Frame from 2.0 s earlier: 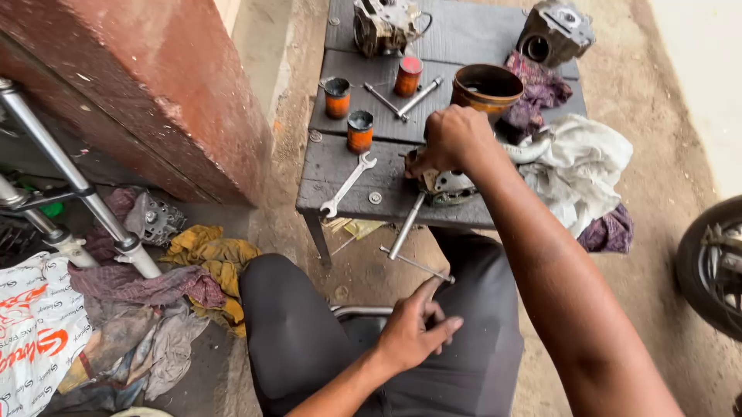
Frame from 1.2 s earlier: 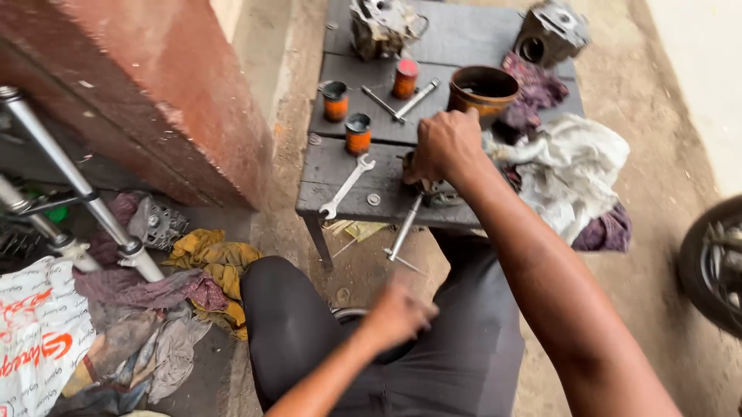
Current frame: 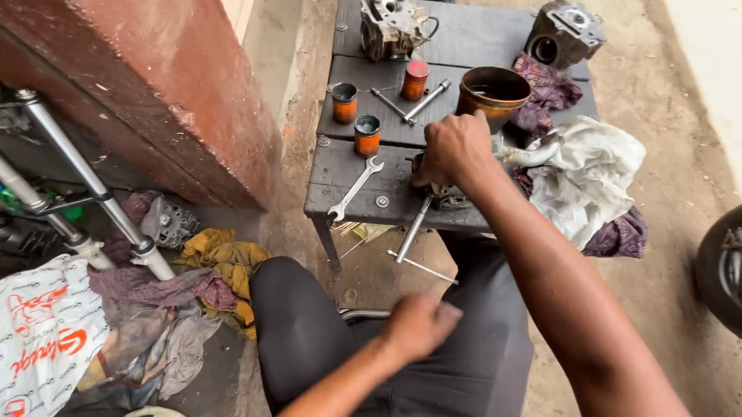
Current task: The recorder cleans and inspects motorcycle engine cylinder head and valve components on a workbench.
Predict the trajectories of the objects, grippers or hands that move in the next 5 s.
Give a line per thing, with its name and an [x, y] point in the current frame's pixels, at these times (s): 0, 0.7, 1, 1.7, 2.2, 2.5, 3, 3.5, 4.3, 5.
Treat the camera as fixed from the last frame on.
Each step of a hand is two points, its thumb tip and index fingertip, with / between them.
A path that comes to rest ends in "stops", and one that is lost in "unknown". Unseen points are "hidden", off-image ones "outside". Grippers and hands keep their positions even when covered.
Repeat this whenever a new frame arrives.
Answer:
cylinder head with intake pipe: [450, 192] [437, 196] [440, 196] [441, 202] stops
left hand: [423, 303]/[413, 295] [386, 278]/[403, 291] [414, 300]/[406, 266] [394, 276]/[396, 274] [422, 299]/[421, 270] [420, 303]/[417, 274] [386, 269]/[382, 238] [429, 311]/[417, 264] [388, 274]/[375, 245] [397, 284]/[385, 245]
right hand: [419, 184]/[444, 157] [413, 189]/[437, 168] [415, 185]/[436, 164] [413, 190]/[436, 168] [407, 192]/[436, 165] [407, 190]/[430, 163] [411, 189]/[431, 164] [406, 190]/[430, 160] [407, 188]/[428, 154] [412, 191]/[432, 164]

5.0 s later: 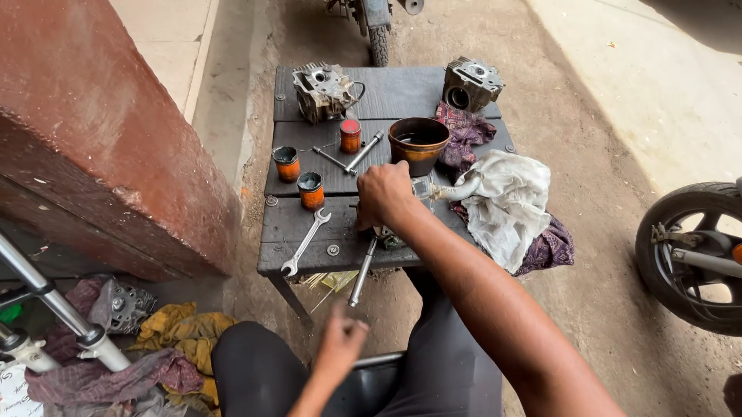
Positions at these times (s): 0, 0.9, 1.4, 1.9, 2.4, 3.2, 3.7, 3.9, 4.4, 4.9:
left hand: [365, 321]/[349, 284] [347, 309]/[339, 286] [379, 326]/[375, 291] [354, 313]/[350, 291] [369, 323]/[365, 287] [355, 312]/[349, 285] [376, 335]/[369, 312] [372, 329]/[363, 295] [363, 320]/[357, 287] [373, 325]/[367, 297]

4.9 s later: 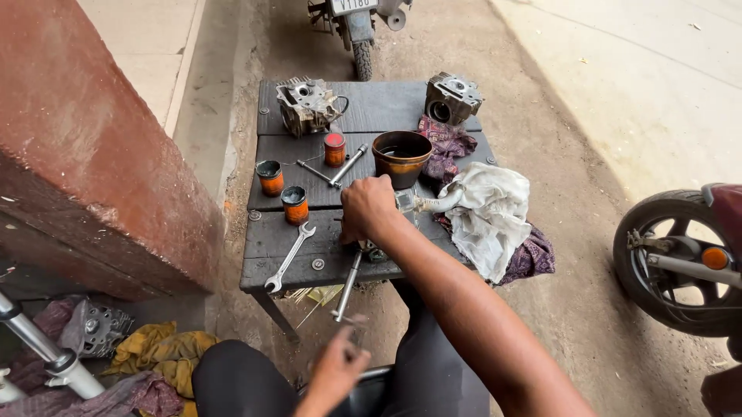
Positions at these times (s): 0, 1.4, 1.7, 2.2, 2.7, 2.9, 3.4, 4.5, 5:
open-end spanner: [290, 256] [290, 256] [290, 256] [291, 255] [305, 254] [310, 233] [322, 189] [318, 210] hidden
cylinder head with intake pipe: [373, 249] [366, 249] [379, 236] [379, 236] [379, 236] [379, 236] [391, 218] [402, 217] hidden
left hand: [362, 340]/[356, 311] [351, 330]/[348, 299] [337, 342]/[341, 329] [294, 293]/[275, 270] [297, 267]/[293, 256] [315, 263]/[314, 236] [356, 289]/[362, 297] [366, 343]/[362, 338] unknown
right hand: [349, 241]/[362, 214] [338, 240]/[356, 211] [377, 197]/[393, 169] [495, 204]/[495, 199] [367, 249]/[361, 210] [325, 243]/[323, 228] [320, 207]/[340, 212] [329, 235]/[319, 220] unknown

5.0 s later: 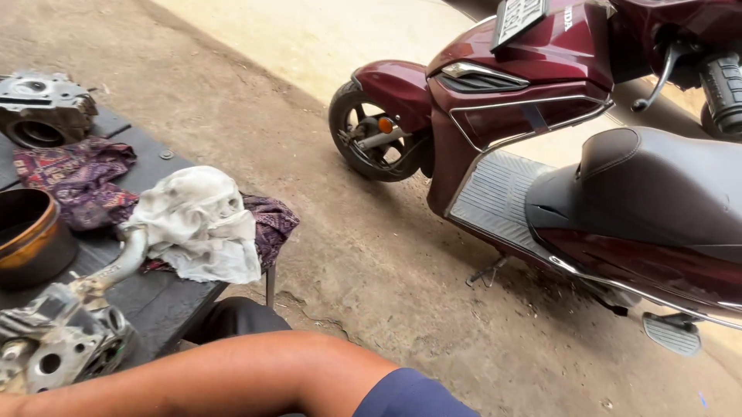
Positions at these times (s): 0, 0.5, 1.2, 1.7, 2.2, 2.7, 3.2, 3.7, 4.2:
cylinder head with intake pipe: hidden hidden [4, 413] outside outside outside outside outside outside

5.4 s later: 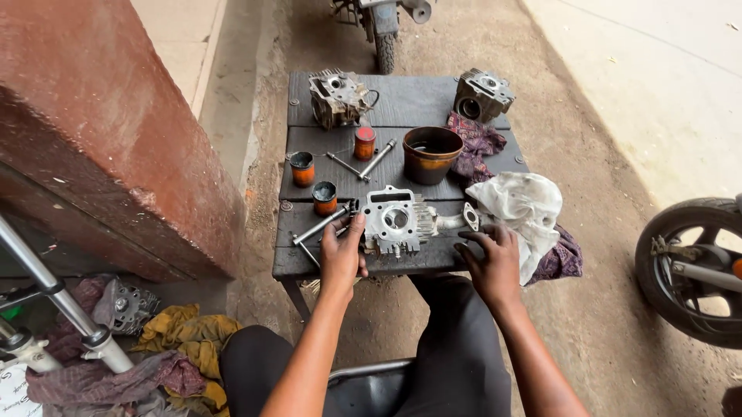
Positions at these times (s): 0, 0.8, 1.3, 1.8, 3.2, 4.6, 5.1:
white rag: [522, 214] [522, 214] [522, 214] [510, 213] [471, 306] [461, 312] [464, 320]
engine valve: hidden hidden hidden hidden [435, 299] [473, 332] [502, 291]
left hand: [360, 215]/[350, 221] [405, 220]/[385, 205] [394, 203]/[368, 195] [394, 265]/[373, 253] [441, 305]/[417, 288] [455, 327]/[453, 322] [472, 347]/[470, 337]
right hand: [461, 245]/[465, 233] [417, 216]/[421, 228] [418, 218]/[413, 230] [534, 200]/[539, 181] [457, 289]/[456, 266] [451, 340]/[447, 322] [465, 308]/[452, 306]

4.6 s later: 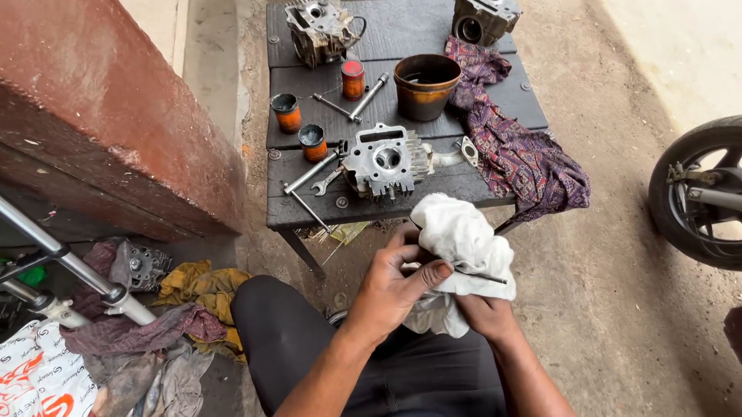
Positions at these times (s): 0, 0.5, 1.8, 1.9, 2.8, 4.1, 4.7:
white rag: [460, 257] [465, 265] [450, 304] [454, 302] [463, 313] [443, 286] [424, 297]
engine valve: [466, 273] [499, 232] [427, 265] [419, 269] [433, 264] [386, 238] [403, 256]
left hand: [446, 269]/[446, 266] [465, 288]/[463, 279] [452, 286]/[455, 276] [446, 280]/[447, 273] [449, 274]/[454, 269] [397, 243]/[391, 237] [395, 250]/[386, 245]
right hand: [451, 285]/[446, 269] [465, 254]/[452, 253] [491, 272]/[443, 254] [489, 303]/[454, 265] [482, 285]/[451, 267] [490, 267]/[459, 247] [447, 267]/[418, 258]

